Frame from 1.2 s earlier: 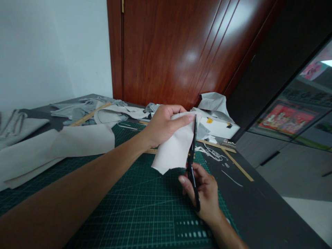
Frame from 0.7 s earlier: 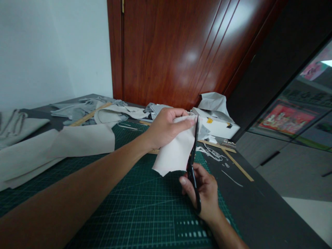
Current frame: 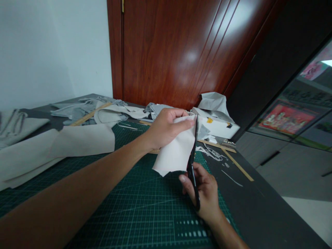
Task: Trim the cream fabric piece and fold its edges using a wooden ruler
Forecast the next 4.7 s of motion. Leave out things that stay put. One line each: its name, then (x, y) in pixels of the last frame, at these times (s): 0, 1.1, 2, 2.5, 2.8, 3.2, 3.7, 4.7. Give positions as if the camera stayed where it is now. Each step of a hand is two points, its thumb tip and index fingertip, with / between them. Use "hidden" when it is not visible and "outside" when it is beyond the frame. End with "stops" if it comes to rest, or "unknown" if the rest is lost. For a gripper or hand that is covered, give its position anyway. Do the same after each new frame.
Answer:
cream fabric piece: (176, 148) (176, 151) (187, 155) (176, 163) (173, 163) (169, 165) (165, 167) (155, 119)
black scissors: (191, 159) (191, 160) (213, 152) (210, 160) (207, 156) (198, 142) (190, 139) (178, 154)
left hand: (197, 123)/(188, 129) (200, 127)/(191, 132) (190, 125)/(184, 125) (180, 138)/(175, 137) (173, 138)/(172, 138) (172, 139)/(169, 144) (175, 175)/(176, 162) (164, 113)/(160, 110)
right hand: (179, 175)/(182, 170) (179, 175)/(182, 170) (205, 168)/(202, 171) (212, 167)/(204, 175) (201, 161)/(201, 169) (187, 151)/(194, 154) (179, 150)/(185, 145) (171, 174)/(169, 157)

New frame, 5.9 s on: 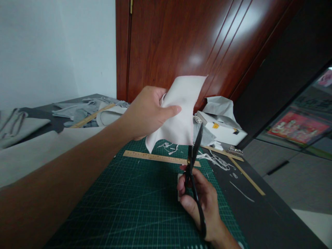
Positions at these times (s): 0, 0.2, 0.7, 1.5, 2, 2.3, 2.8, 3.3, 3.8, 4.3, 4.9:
left hand: (187, 110)/(182, 110) (186, 109)/(180, 111) (184, 110)/(180, 111) (186, 109)/(181, 111) (182, 111)/(181, 111) (181, 112)/(181, 111) (181, 111)/(180, 111) (182, 108)/(182, 107) stops
right hand: (180, 200)/(181, 169) (181, 198)/(181, 170) (181, 195)/(181, 172) (178, 192)/(181, 174) (177, 191)/(181, 177) (177, 190)/(181, 177) stops

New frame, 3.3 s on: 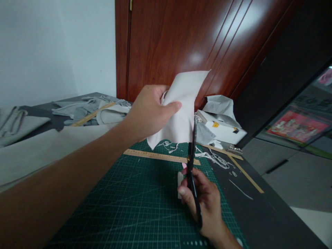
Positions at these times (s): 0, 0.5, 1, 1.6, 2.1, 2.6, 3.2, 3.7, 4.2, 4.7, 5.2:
cream fabric piece: (181, 113) (182, 113) (183, 113) (184, 112) (187, 117) (189, 120) stops
left hand: (182, 106)/(181, 105) (182, 106)/(182, 104) (183, 105)/(183, 104) (183, 104)/(185, 103) (186, 111)/(188, 109) (187, 114)/(188, 113) (188, 114)/(187, 116) (187, 114)/(187, 115) stops

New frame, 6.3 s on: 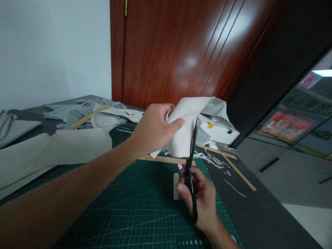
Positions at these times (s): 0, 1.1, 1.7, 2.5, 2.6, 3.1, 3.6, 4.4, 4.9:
cream fabric piece: (185, 128) (182, 134) (181, 134) (183, 135) stops
left hand: (184, 121)/(183, 120) (187, 124)/(187, 121) stops
right hand: (174, 184)/(179, 173) (174, 185)/(179, 174) (174, 190)/(179, 175) (176, 190)/(180, 175) (175, 190)/(180, 174) (176, 188)/(180, 174) (176, 184)/(180, 173) stops

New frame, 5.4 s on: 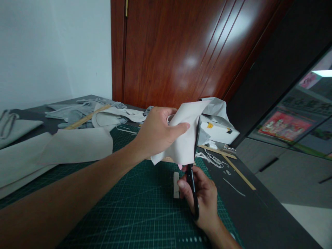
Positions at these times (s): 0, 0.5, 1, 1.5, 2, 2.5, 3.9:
cream fabric piece: (184, 136) (183, 136) (179, 136) (180, 140) (180, 143) stops
black scissors: (190, 167) (189, 167) (188, 170) (189, 174) (190, 176) stops
left hand: (188, 126)/(187, 122) (189, 125)/(188, 120) (188, 122)/(184, 123) (189, 126)/(182, 129) (189, 128)/(186, 130) stops

